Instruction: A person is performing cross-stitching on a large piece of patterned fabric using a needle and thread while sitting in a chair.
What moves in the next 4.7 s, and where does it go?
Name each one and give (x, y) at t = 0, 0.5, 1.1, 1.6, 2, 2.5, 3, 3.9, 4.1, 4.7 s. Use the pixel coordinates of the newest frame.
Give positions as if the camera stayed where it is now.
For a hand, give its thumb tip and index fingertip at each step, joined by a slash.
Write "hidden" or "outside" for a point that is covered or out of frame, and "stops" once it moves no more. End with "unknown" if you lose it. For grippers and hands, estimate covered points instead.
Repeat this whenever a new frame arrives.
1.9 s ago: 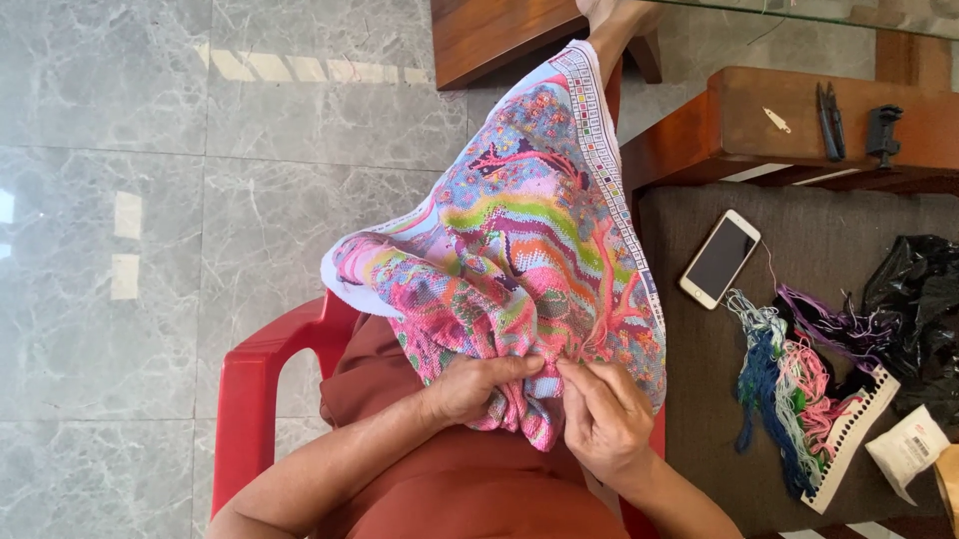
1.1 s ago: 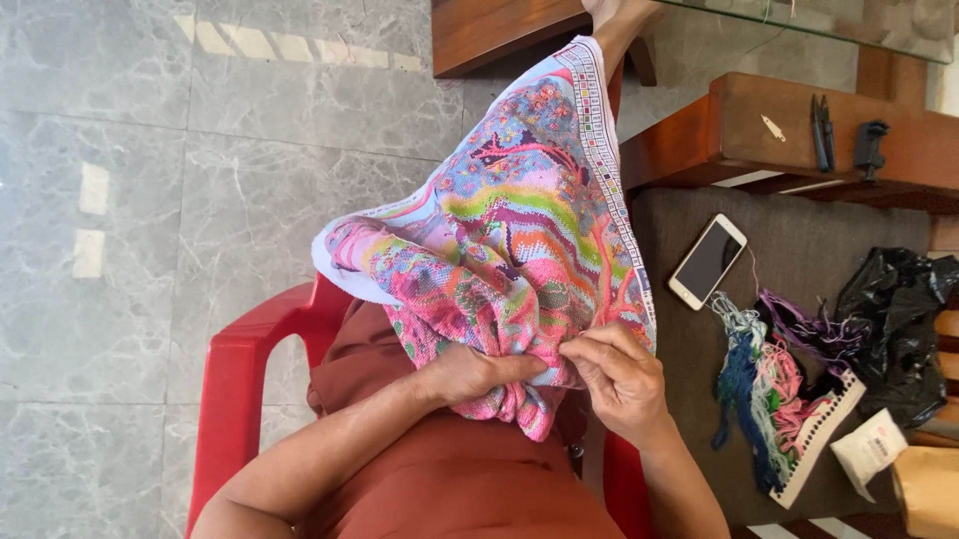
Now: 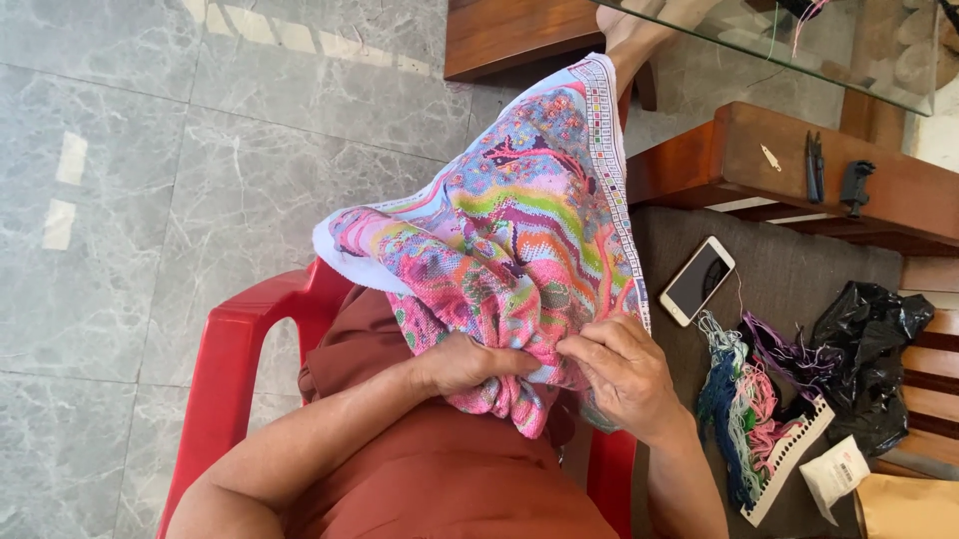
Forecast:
needle with pink thread: (554, 349) (553, 347) (555, 349) (554, 350) (561, 352) (534, 356) (813, 219) (559, 351) stops
left hand: (517, 371)/(528, 342) (526, 362)/(526, 341) (542, 352)/(524, 355) (539, 353)/(533, 352) (548, 371)/(554, 356) (539, 375)/(527, 371) (550, 371)/(542, 365) (545, 362)/(550, 354) (548, 363)/(552, 350) (537, 353)/(524, 349)
right hand: (570, 348)/(558, 346) (571, 347)/(552, 344) (566, 357)/(559, 348) (563, 358)/(559, 348) (566, 365)/(569, 347) (546, 356)/(544, 360) outside/(920, 220) (581, 363)/(568, 351) (581, 364)/(566, 352) (568, 363)/(563, 355)

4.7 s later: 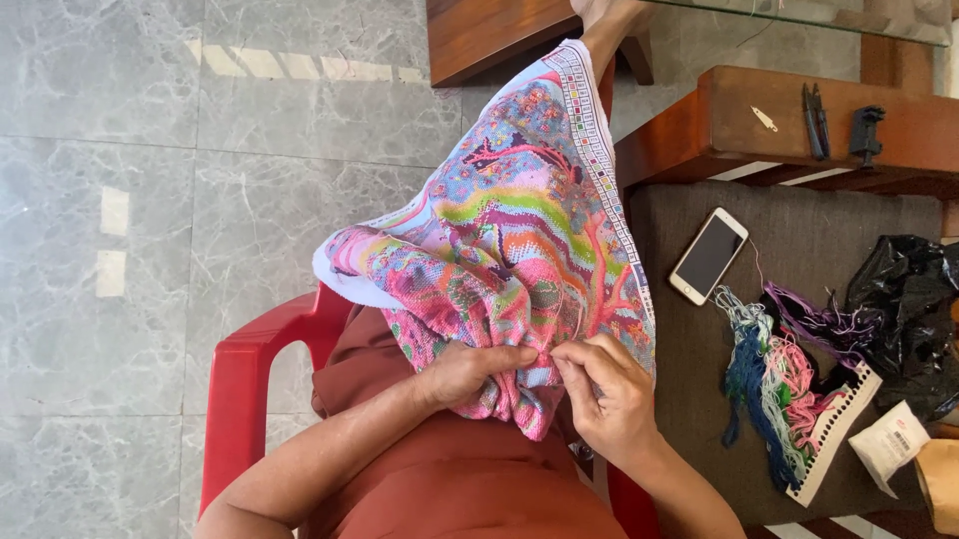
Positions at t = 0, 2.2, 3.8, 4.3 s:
left hand: (530, 354)/(522, 349) (524, 379)/(533, 361) (540, 373)/(554, 365) (544, 367)/(520, 368)

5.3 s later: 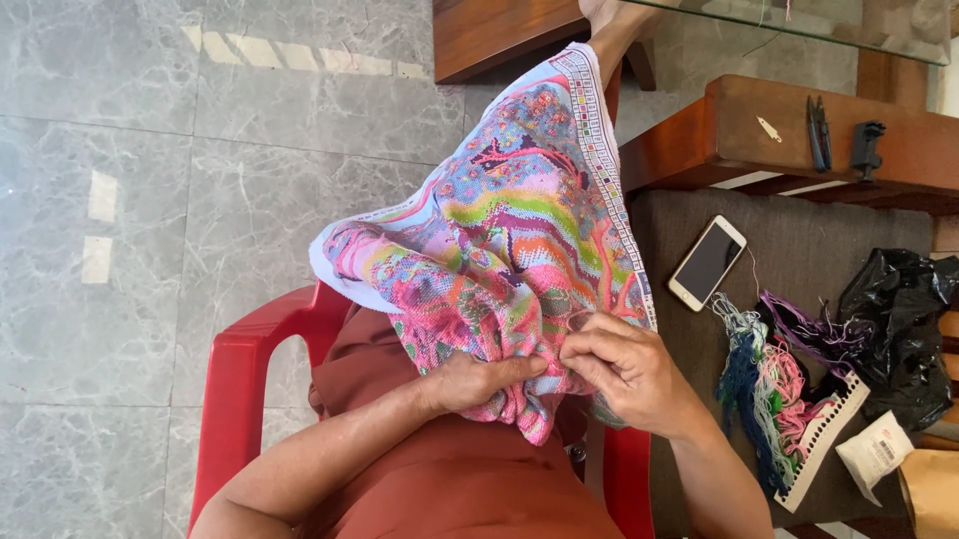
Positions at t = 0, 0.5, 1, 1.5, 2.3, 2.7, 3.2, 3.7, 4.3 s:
needle with pink thread: (559, 356) (565, 351) (529, 386) (533, 366) (684, 322) (560, 354) stops
left hand: (538, 363)/(526, 354) (552, 379)/(552, 370) (521, 382)/(543, 371) (542, 382)/(529, 376) (547, 365)/(519, 362) (544, 360)/(529, 357) (547, 364)/(538, 360) (541, 367)/(559, 356) (547, 361)/(527, 358)
right hand: (566, 356)/(548, 358) (573, 367)/(569, 351) (560, 398)/(544, 398) (540, 365)/(539, 367) (742, 365)/(750, 348) (575, 364)/(568, 350) (584, 359)/(567, 353) (578, 364)/(567, 353) (571, 362)/(568, 352)

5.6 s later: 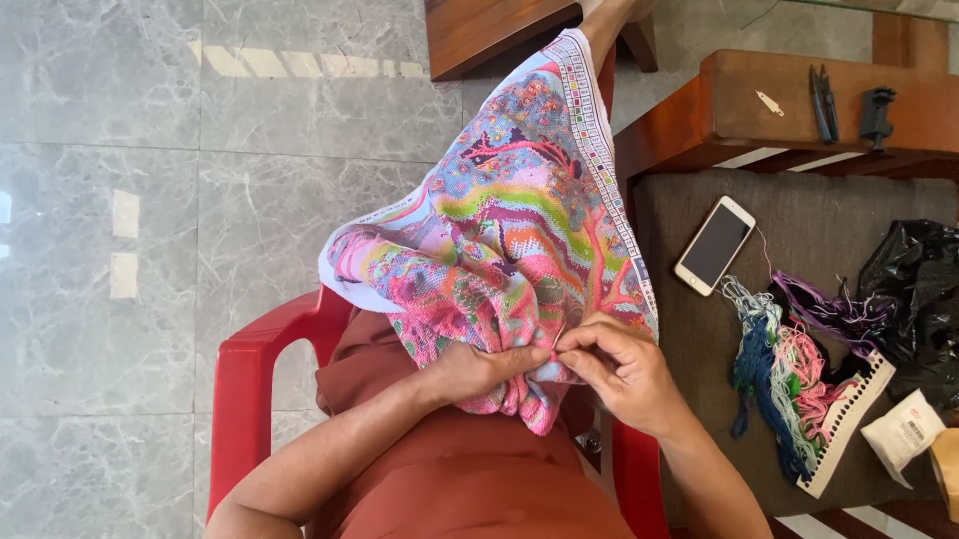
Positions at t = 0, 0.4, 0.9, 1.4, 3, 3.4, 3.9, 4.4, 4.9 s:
needle with pink thread: (554, 350) (554, 351) (555, 423) (816, 473) (553, 353) (551, 347) (548, 348) (534, 353) (544, 349)
left hand: (492, 333)/(517, 337) (526, 373)/(538, 362) (531, 376)/(548, 367) (544, 367)/(534, 366) (540, 368)/(522, 361) (521, 353)/(538, 354) (534, 358)/(527, 355) (502, 389)/(530, 378) (545, 370)/(539, 367)
right hand: (565, 351)/(560, 346) (560, 355)/(562, 345) (551, 439)/(539, 432) (858, 483)/(839, 465) (565, 353)/(561, 345) (564, 346)/(548, 346) (560, 354)/(550, 343) (535, 354)/(536, 352) (542, 351)/(548, 351)

